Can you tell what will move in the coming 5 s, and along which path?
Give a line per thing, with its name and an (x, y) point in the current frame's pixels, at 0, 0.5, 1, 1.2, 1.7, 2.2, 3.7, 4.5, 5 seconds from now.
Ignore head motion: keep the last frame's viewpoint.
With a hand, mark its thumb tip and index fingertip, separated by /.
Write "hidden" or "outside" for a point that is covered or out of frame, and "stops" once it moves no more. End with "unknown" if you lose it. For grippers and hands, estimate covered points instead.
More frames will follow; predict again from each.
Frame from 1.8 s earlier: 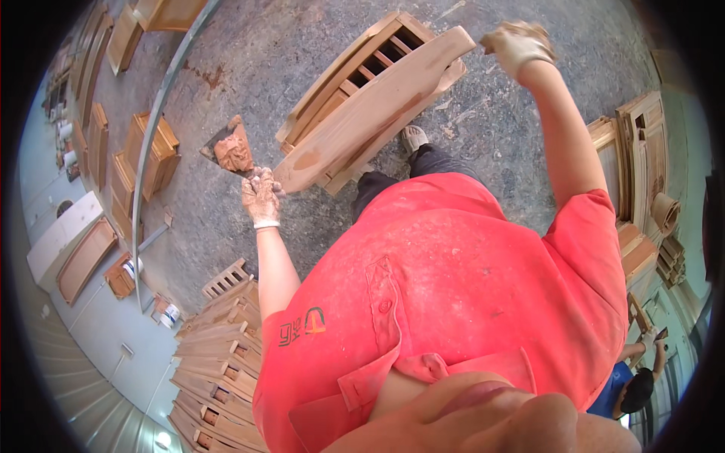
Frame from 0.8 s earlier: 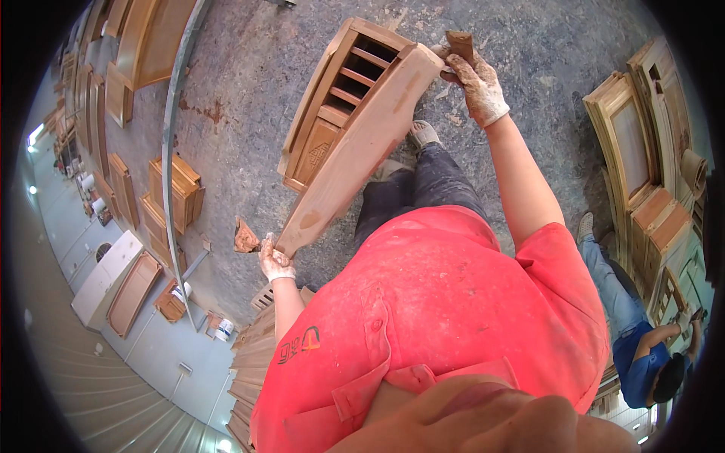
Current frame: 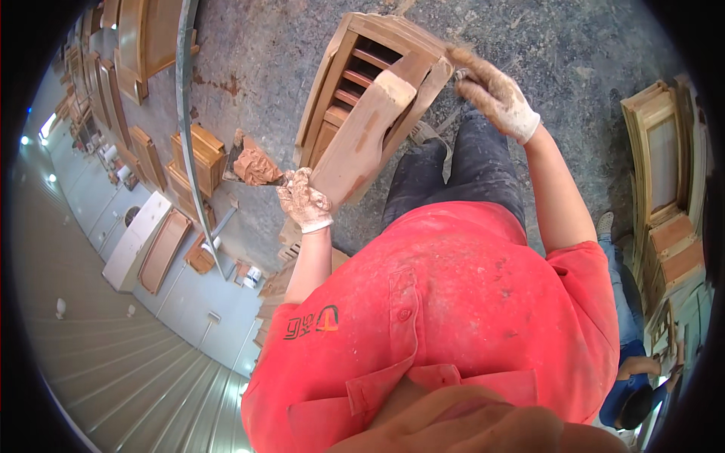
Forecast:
slatted wooden panel: (357, 145) (349, 153) (354, 156) (352, 154) (352, 182) (327, 137) (328, 147) stops
putty knife loaded with wood filler: (254, 164) (252, 176) (251, 180) (259, 176) (302, 232) (290, 197) (285, 180) (281, 170) (284, 169)
small brown scraper: (457, 57) (385, 111) (431, 85) (428, 70) (421, 97) (399, 30) (408, 36) (412, 33) (339, 16)
left hand: (306, 180)/(297, 172) (302, 188)/(297, 187) (293, 194)/(288, 196) (302, 193)/(298, 194) (317, 238)/(312, 234) (319, 205)/(314, 205) (317, 184)/(310, 185) (306, 171)/(306, 171) (314, 171)/(310, 169)
right hand: (465, 76)/(456, 56) (398, 116)/(383, 106) (441, 115)/(431, 104) (428, 92)/(421, 88) (415, 109)/(414, 93) (398, 47)/(397, 33) (406, 49)/(407, 39) (411, 47)/(412, 33) (354, 17)/(328, 17)

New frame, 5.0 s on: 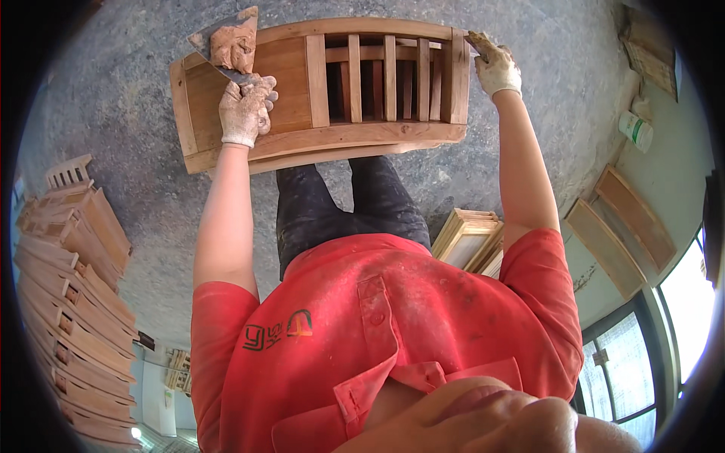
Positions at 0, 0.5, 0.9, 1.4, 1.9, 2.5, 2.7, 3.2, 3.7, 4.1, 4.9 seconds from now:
slatted wooden panel: (323, 85) (323, 85) (323, 85) (323, 85) (323, 85) (323, 85) (324, 83) (338, 86) (362, 84) stops
putty knife loaded with wood filler: (231, 49) (228, 50) (226, 51) (225, 49) (222, 50) (227, 45) (166, 83) (173, 95) (253, 60) (247, 57) (267, 54)
small brown scraper: (477, 45) (470, 40) (475, 35) (476, 134) (462, 144) (488, 141) (483, 131) (485, 117) (434, 140) (418, 142) (391, 136)
left hand: (266, 85)/(257, 78) (267, 83)/(257, 80) (267, 80)/(256, 78) (268, 78)/(257, 78) (263, 77)/(251, 77) (258, 80)/(247, 81) (214, 102)/(205, 107) (210, 111)/(201, 116) (272, 99)/(268, 91) (276, 95)/(270, 91) (296, 88)/(287, 86)
right hand: (482, 60)/(472, 35) (478, 58)/(463, 39) (485, 55)/(469, 37) (478, 153)/(472, 131) (458, 156)/(458, 137) (470, 153)/(480, 137) (472, 137)/(480, 126) (479, 120)/(490, 106) (431, 159)/(439, 139) (415, 154)/(413, 138) (391, 152)/(385, 132)

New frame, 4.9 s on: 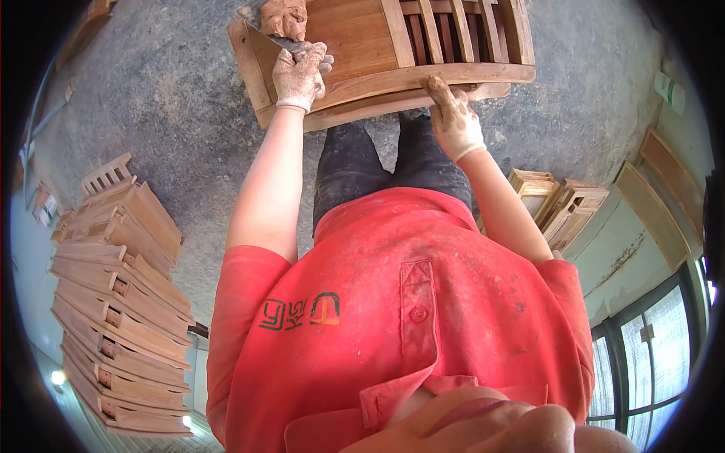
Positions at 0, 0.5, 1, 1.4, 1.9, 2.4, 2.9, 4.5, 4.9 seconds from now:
putty knife loaded with wood filler: (281, 20) (287, 19) (294, 23) (310, 21) (275, 25) (247, 38) (240, 39) (239, 94) (240, 94)
small brown scraper: (436, 88) (458, 84) (418, 80) (446, 77) (457, 38) outside outside (247, 34) (252, 41)
left hand: (320, 48)/(311, 48) (325, 47)/(315, 47) (331, 46)/(321, 44) (345, 44)/(335, 42) (312, 52)/(307, 53) (284, 63)/(279, 65) (281, 66)/(275, 65) (277, 110)/(270, 114) (279, 114)/(276, 116)
right hand: (439, 106)/(429, 84) (456, 99)/(444, 80) (422, 103)/(413, 80) (466, 90)/(443, 75) (470, 61)/(450, 38) outside outside (263, 44)/(261, 39) (259, 41)/(263, 34)

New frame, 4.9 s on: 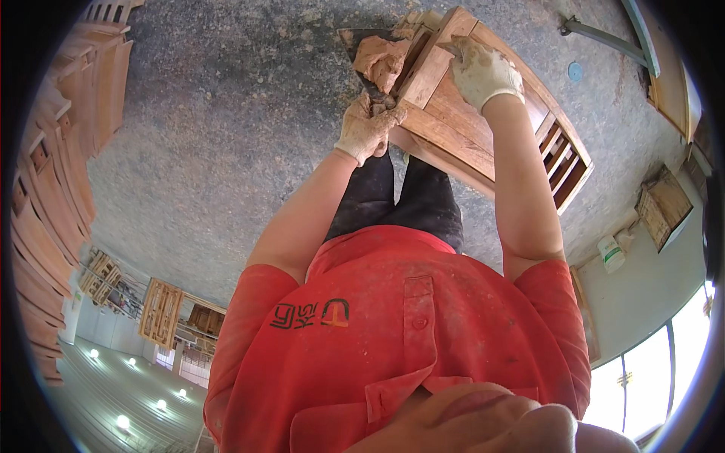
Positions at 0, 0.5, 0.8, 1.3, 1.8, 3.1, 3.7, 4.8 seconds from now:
putty knife loaded with wood filler: (378, 62) (367, 62) (363, 61) (338, 65) (331, 71) (315, 97) stops
small brown scraper: (450, 46) (422, 122) (426, 146) (430, 152) (421, 154) (413, 111) (428, 118) (432, 95)
left hand: (399, 117)/(390, 114) (387, 108)/(375, 106) (376, 110)/(367, 104) (362, 115)/(359, 98) (349, 116)/(347, 102) (343, 139)/(339, 127) stops
right hand: (464, 59)/(458, 50) (422, 143)/(423, 118) (428, 166)/(427, 141) (436, 175)/(425, 158) (424, 176)/(424, 149) (419, 139)/(422, 123) (427, 140)/(435, 126) (447, 107)/(434, 100)

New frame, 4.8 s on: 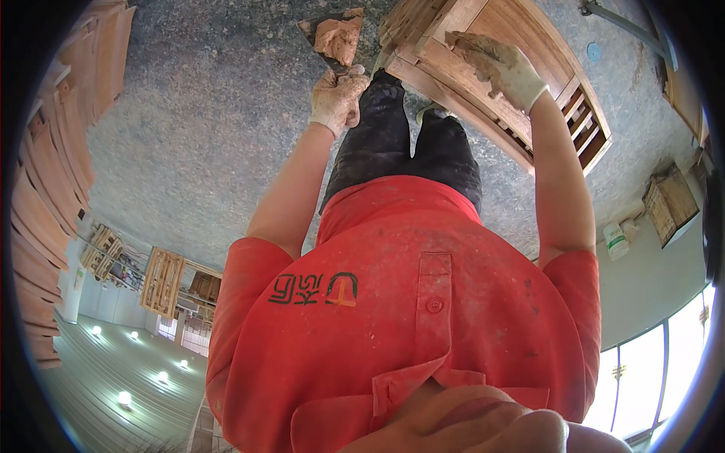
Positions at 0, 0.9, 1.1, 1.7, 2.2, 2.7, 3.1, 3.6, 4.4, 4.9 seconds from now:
slatted wooden panel: (535, 82) (535, 82) (535, 82) (523, 95) (517, 84) (499, 68) stops
putty knife loaded with wood filler: (335, 40) (337, 21) outside outside outside outside outside outside outside outside
small brown scraper: (458, 42) (484, 130) (488, 142) (494, 111) (557, 203) (582, 184) (598, 140) (602, 148) (568, 181) (584, 199)
left hand: (362, 80)/(358, 72) (368, 79)/(362, 65) (392, 53)/(385, 39) (420, 37)/(411, 24) (419, 16)/(413, 7) (399, 11)/(394, 3) (394, 13)/(387, 0) (402, 15)/(396, 1) (417, 6)/outside (370, 13)/outside
right hand: (473, 54)/(459, 48) (488, 159)/(487, 136) (484, 162)/(492, 137) (502, 132)/(494, 114) (549, 195)/(555, 192) (573, 179)/(582, 178) (595, 161)/(599, 145) (602, 162)/(599, 145) (578, 176)/(575, 167) (588, 196)/(587, 185)

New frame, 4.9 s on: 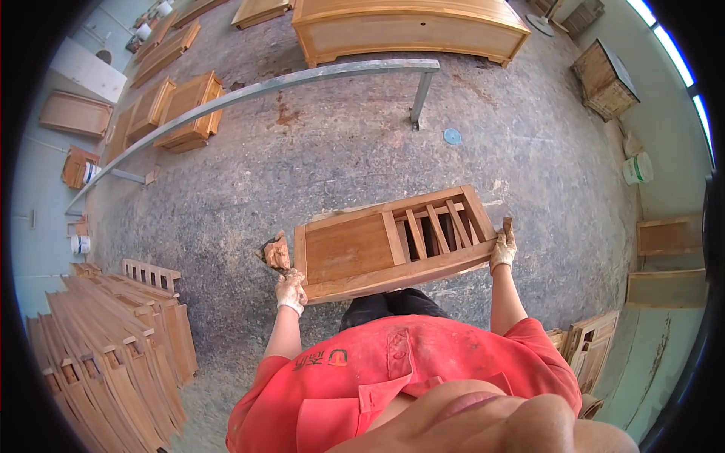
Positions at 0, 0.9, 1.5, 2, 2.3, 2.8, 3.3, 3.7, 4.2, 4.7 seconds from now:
slatted wooden panel: (394, 241) (385, 259) (386, 252) (390, 253) (382, 250) (391, 238) (440, 219) (481, 191) (481, 193) (462, 156)
putty knife loaded with wood filler: (275, 254) (254, 248) (261, 227) (268, 224) (264, 224) (249, 228) (294, 178) (392, 134) (406, 152) (381, 203)
small brown scraper: (507, 225) (507, 222) (435, 252) (423, 249) (418, 247) (404, 242) (495, 228) (530, 182) (512, 163) (486, 137)
left hand: (298, 275)/(292, 270) (276, 276)/(277, 265) (274, 258)/(276, 250) (273, 260)/(284, 250) (272, 258)/(279, 247) (261, 261)/(260, 249) (305, 227)/(306, 214) (404, 176)/(400, 166) (432, 170)/(428, 169) (414, 219)/(408, 217)
right hand: (503, 222)/(499, 217) (502, 230)/(501, 224) (414, 270)/(422, 279) (396, 268)/(399, 270) (396, 263)/(399, 258) (398, 260)/(394, 250) (480, 245)/(489, 234) (513, 194)/(515, 188) (501, 169)/(503, 165) (473, 145)/(478, 139)

